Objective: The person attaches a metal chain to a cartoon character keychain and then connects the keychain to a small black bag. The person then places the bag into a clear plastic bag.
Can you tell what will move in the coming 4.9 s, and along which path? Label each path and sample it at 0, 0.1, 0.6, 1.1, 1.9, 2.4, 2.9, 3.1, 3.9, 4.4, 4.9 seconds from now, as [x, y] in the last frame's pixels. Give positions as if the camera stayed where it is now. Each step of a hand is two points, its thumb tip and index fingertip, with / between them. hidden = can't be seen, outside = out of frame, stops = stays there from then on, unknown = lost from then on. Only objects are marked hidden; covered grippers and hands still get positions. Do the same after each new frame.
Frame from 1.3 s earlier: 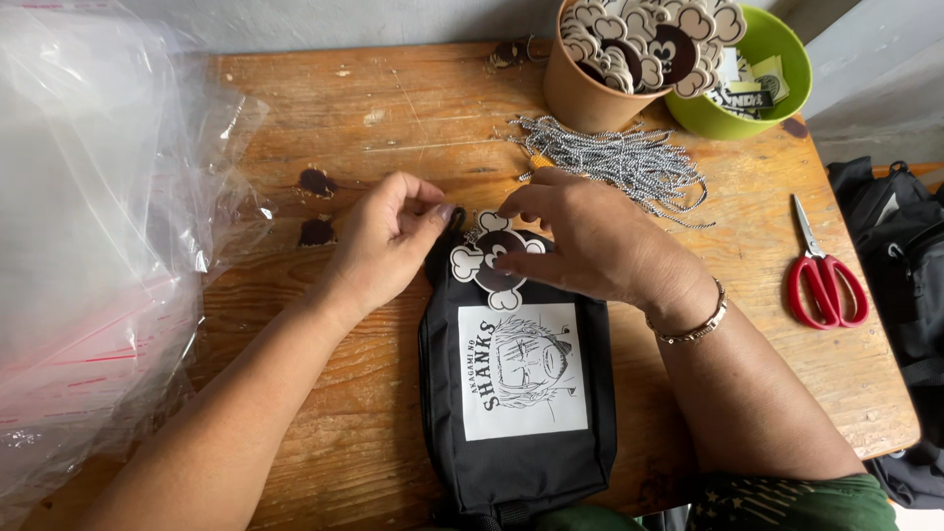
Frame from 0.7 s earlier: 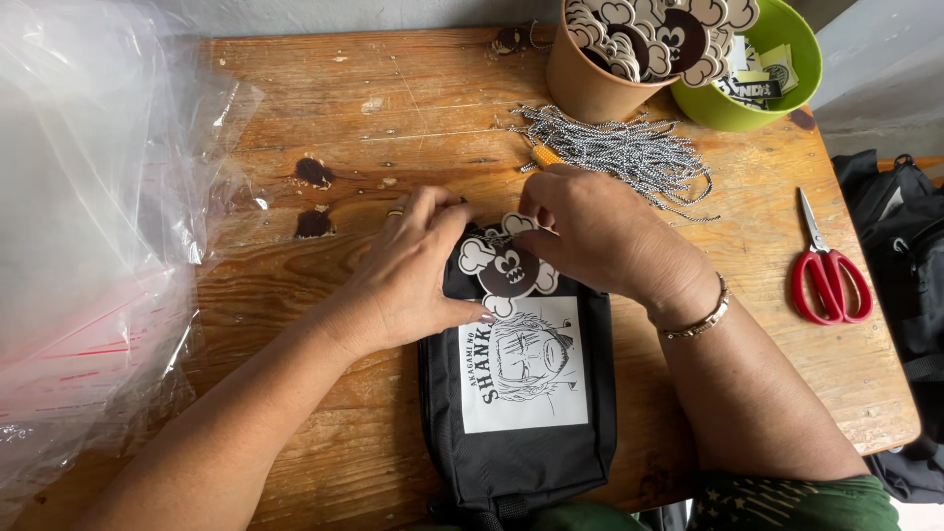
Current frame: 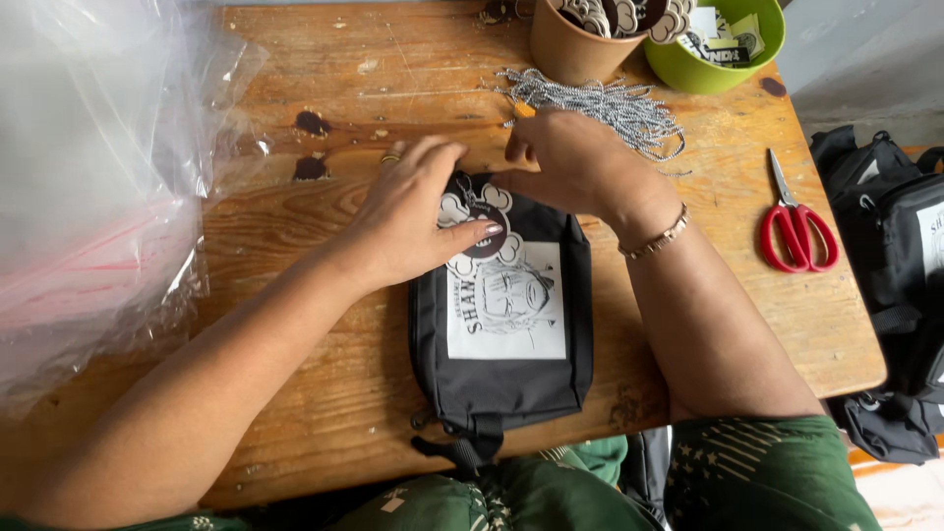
small black bag with white Shanks print: [501, 302] [499, 297] [500, 278] [510, 282] [493, 339] [475, 299] [470, 278] [477, 280] [497, 259] [484, 232] [471, 254]
cartoon skull and crossbones keychain: [478, 230] [479, 227] [470, 208] [487, 233] [452, 303] [452, 303] [452, 303] [452, 232] [414, 224] [357, 215] [308, 296]
left hand: [486, 230]/[468, 157] [498, 246]/[476, 163] [537, 349]/[489, 225] [530, 342]/[475, 208] [515, 502]/[489, 351] [517, 430]/[483, 330] [532, 377]/[473, 306] [513, 317]/[462, 213] [460, 279]/[440, 213] [458, 258]/[417, 230] [447, 248]/[409, 231]
right hand: [495, 183]/[511, 162] [489, 171]/[513, 152] [485, 207]/[487, 144] [543, 211]/[564, 159] [572, 255]/[581, 223] [526, 298]/[527, 271] [531, 292]/[528, 243] [515, 320]/[511, 270] [498, 428]/[480, 347] [553, 316]/[522, 299] [601, 307]/[555, 288]

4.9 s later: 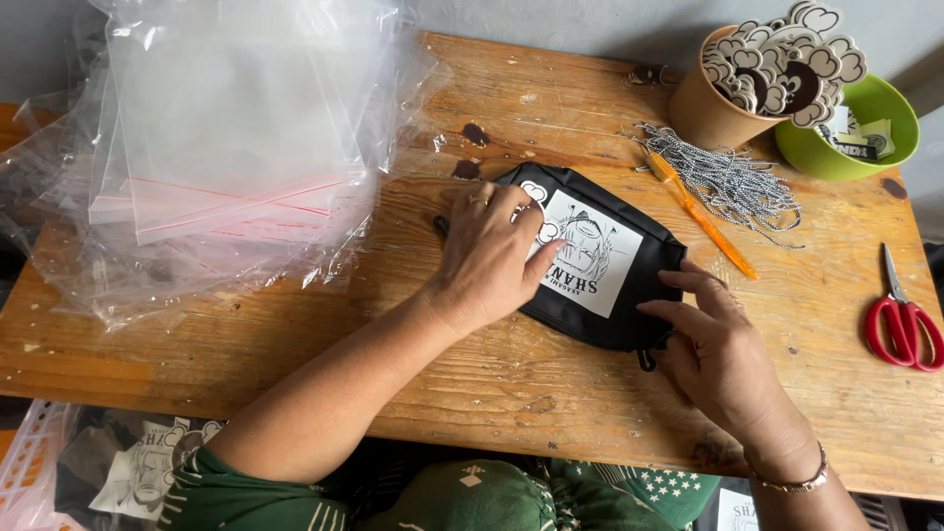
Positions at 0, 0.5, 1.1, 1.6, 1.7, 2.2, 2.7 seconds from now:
small black bag with white Shanks print: [578, 258] [575, 252] [591, 275] [609, 288] [609, 288] [612, 305] [646, 291]
cartoon skull and crossbones keychain: [528, 215] [522, 236] [522, 236] [522, 236] [522, 236] [572, 279] [616, 257]
clear plastic zip bag: [229, 118] [229, 105] [303, 98] [419, 175] [425, 179] stops
left hand: [564, 245]/[532, 225] [353, 209]/[299, 172] [394, 179]/[383, 195] [543, 194]/[504, 188] [534, 223]/[498, 195] [502, 234]/[485, 225] [497, 248]/[486, 232]
right hand: [684, 334]/[645, 307] [619, 326]/[605, 303] [641, 349]/[627, 340] [647, 334]/[648, 305] [624, 287]/[632, 255] [547, 299]/[563, 210] [593, 265]/[626, 210]

